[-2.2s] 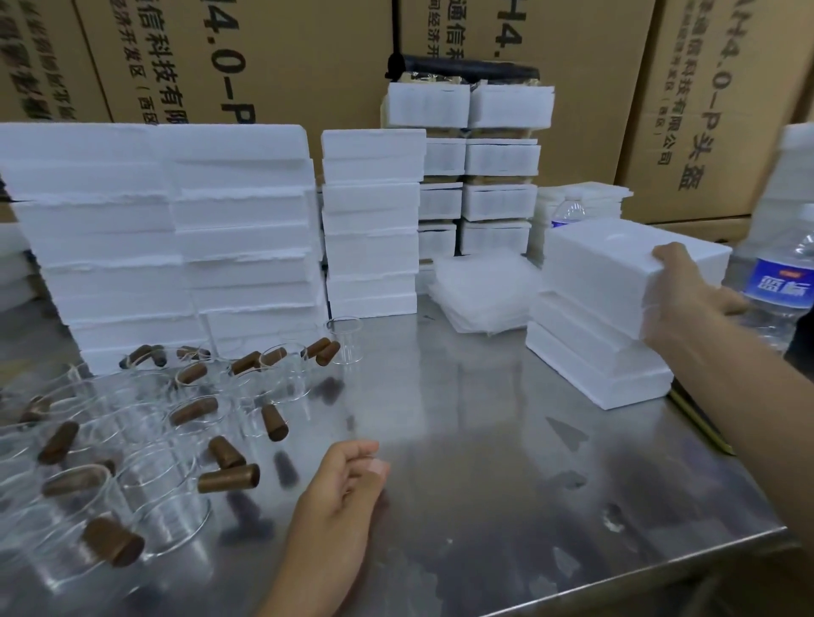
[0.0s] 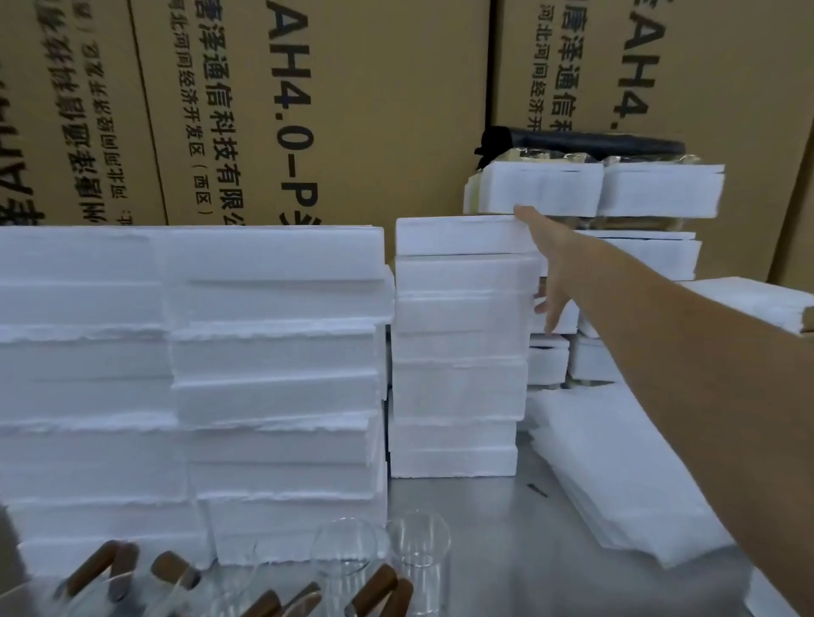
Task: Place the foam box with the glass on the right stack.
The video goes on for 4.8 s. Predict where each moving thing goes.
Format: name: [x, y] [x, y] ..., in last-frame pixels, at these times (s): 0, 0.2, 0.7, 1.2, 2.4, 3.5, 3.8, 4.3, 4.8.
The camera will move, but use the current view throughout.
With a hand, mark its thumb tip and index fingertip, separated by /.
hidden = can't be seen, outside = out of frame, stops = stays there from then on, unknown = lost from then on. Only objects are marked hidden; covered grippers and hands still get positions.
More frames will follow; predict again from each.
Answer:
white foam box base: [464, 237] hidden hidden hidden outside outside outside outside outside

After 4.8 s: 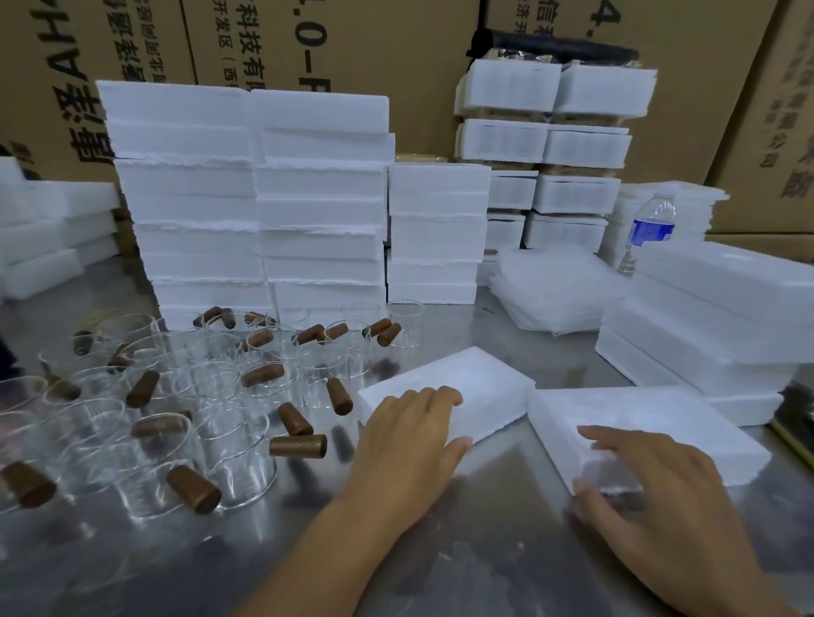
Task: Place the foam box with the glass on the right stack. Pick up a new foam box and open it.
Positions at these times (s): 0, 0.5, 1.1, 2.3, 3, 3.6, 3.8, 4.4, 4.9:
white foam box base: [452, 397] [446, 417] [448, 427] stops
white foam box lid: [646, 433] [650, 432] [622, 431] stops
glass cup with wooden handle: [323, 377] [323, 377] [323, 377] [389, 292] [458, 314] [432, 304] [423, 300] [392, 287] [350, 279]
clear bubble wrap bag: hidden hidden hidden hidden hidden [559, 275] [554, 276] [492, 309] [459, 392]
left hand: [473, 416]/[465, 374] [425, 424]/[445, 389] [372, 414]/[373, 398] [337, 396]/[342, 391] [460, 313]/[460, 306] unknown
right hand: [579, 497]/[575, 444] [573, 481]/[570, 442] [358, 353]/[352, 353] [425, 287]/[422, 289] [512, 287]/[499, 296] [542, 290]/[552, 285] [551, 277]/[552, 279] [495, 353]/[482, 340] [368, 532]/[372, 425]

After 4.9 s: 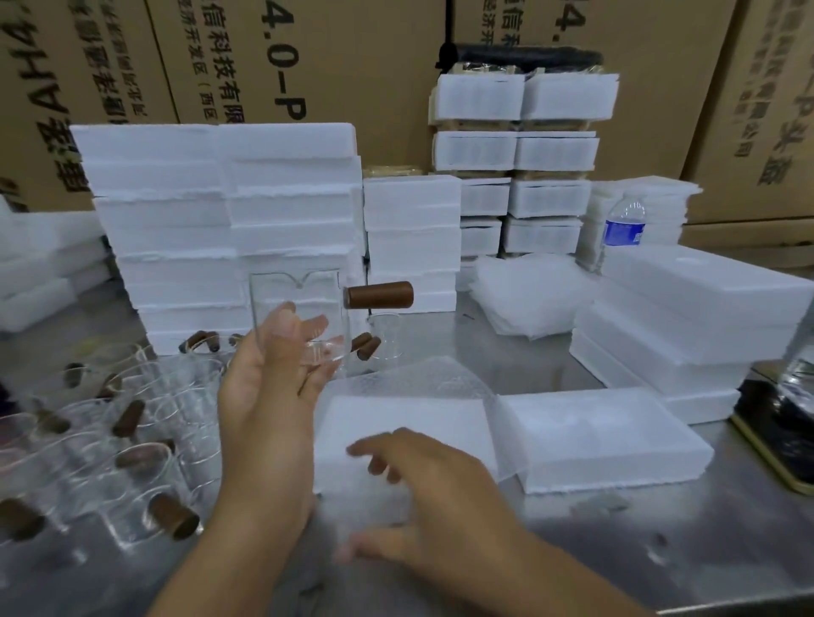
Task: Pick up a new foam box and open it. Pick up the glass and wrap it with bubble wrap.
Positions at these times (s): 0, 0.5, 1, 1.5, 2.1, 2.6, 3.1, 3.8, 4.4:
glass cup with wooden handle: [300, 318] [474, 336] [562, 293] [553, 310] [511, 325] [524, 389] [497, 371] [458, 345] [410, 351]
clear bubble wrap bag: [413, 413] [413, 413] [399, 438] [406, 432] [444, 448] [462, 435] [458, 449] [437, 366] [446, 345]
left hand: [291, 305]/[304, 306] [484, 333]/[463, 315] [509, 388]/[477, 380] [473, 386]/[472, 411] [470, 392]/[469, 388] [473, 368]/[462, 365] [527, 365]/[526, 366] [380, 281]/[346, 273] [394, 336]/[413, 322]
right hand: [325, 552]/[333, 449] [513, 349]/[499, 345] [584, 329]/[567, 344] [579, 342]/[558, 359] [535, 348]/[518, 374] [555, 387]/[560, 416] [525, 407]/[539, 427] [496, 408]/[482, 389] [493, 292]/[485, 303]

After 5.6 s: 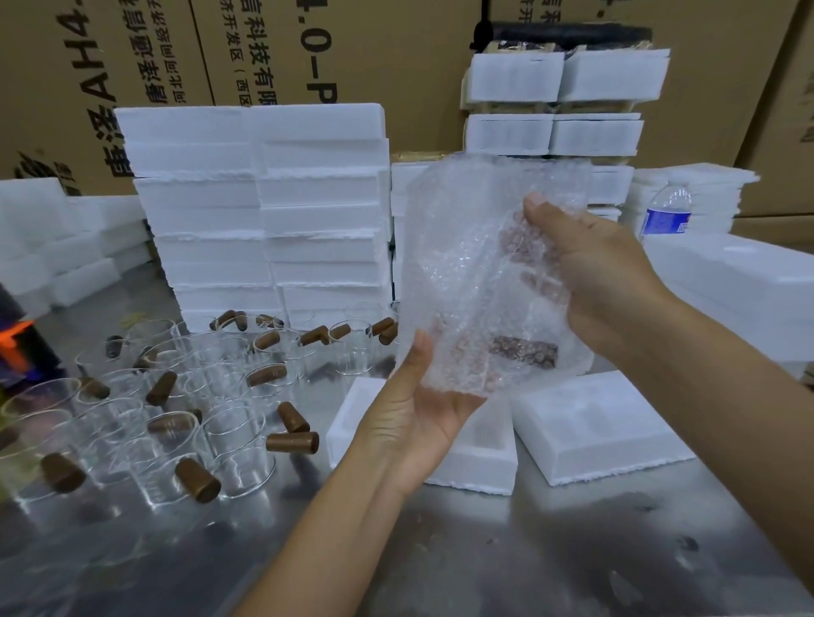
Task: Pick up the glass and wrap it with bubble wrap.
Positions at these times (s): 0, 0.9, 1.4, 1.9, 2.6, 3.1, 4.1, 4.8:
glass cup with wooden handle: [455, 337] [421, 320] [427, 333] [433, 343] [423, 347] [424, 353] [411, 354] [396, 397]
clear bubble wrap bag: [490, 280] [453, 281] [443, 300] [451, 313] [438, 328] [428, 346] [422, 354] [404, 397]
left hand: [448, 343]/[471, 310] [434, 310]/[424, 287] [443, 327]/[440, 300] [461, 353]/[449, 316] [462, 352]/[452, 332] [471, 374]/[446, 307] [433, 339]/[421, 313] [386, 391]/[411, 346]
right hand: [516, 194]/[511, 219] [489, 305]/[481, 322] [473, 334]/[468, 321] [478, 326]/[467, 368] [486, 348]/[466, 325] [456, 345]/[436, 374] [464, 349]/[456, 357] [424, 409]/[428, 403]

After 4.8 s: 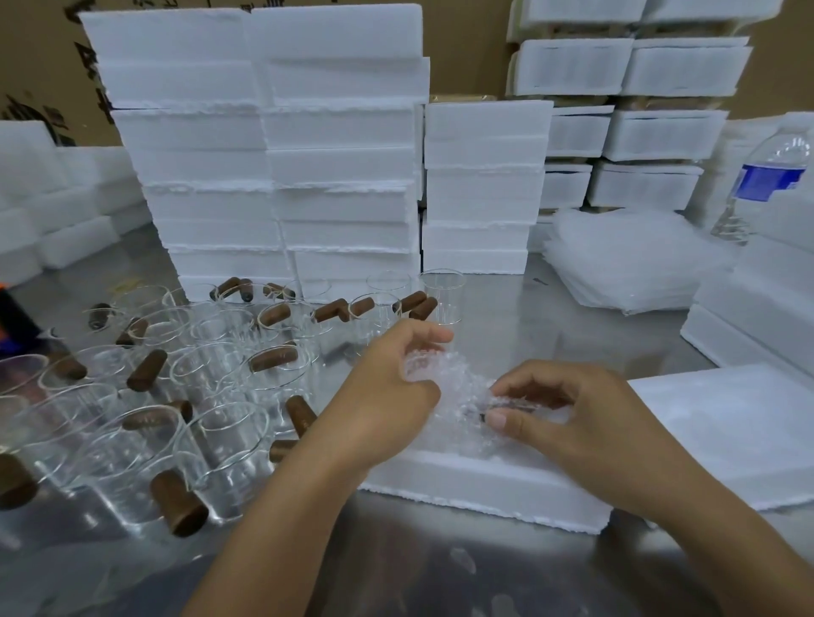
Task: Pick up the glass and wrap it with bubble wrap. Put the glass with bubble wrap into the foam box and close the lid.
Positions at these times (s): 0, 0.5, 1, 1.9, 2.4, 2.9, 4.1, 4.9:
white foam box base: [486, 458] [486, 458] [486, 458] [486, 458] [486, 458] [552, 496] [542, 486] [521, 475]
white foam box lid: [731, 430] [731, 430] [731, 430] [751, 402] [720, 299] [584, 393] [544, 400] [529, 383]
left hand: [424, 387]/[459, 331] [424, 359]/[460, 349] [407, 310]/[440, 329] [438, 375]/[454, 363] [450, 362]/[466, 360] [401, 308]/[442, 317] [430, 343]/[422, 376] [418, 342]/[422, 336]
right hand: [480, 418]/[486, 410] [489, 404]/[490, 410] [725, 514]/[686, 460] [812, 461]/outside outside/[711, 245] [612, 347]/[577, 365] [555, 312]/[571, 304] [621, 388]/[559, 375]

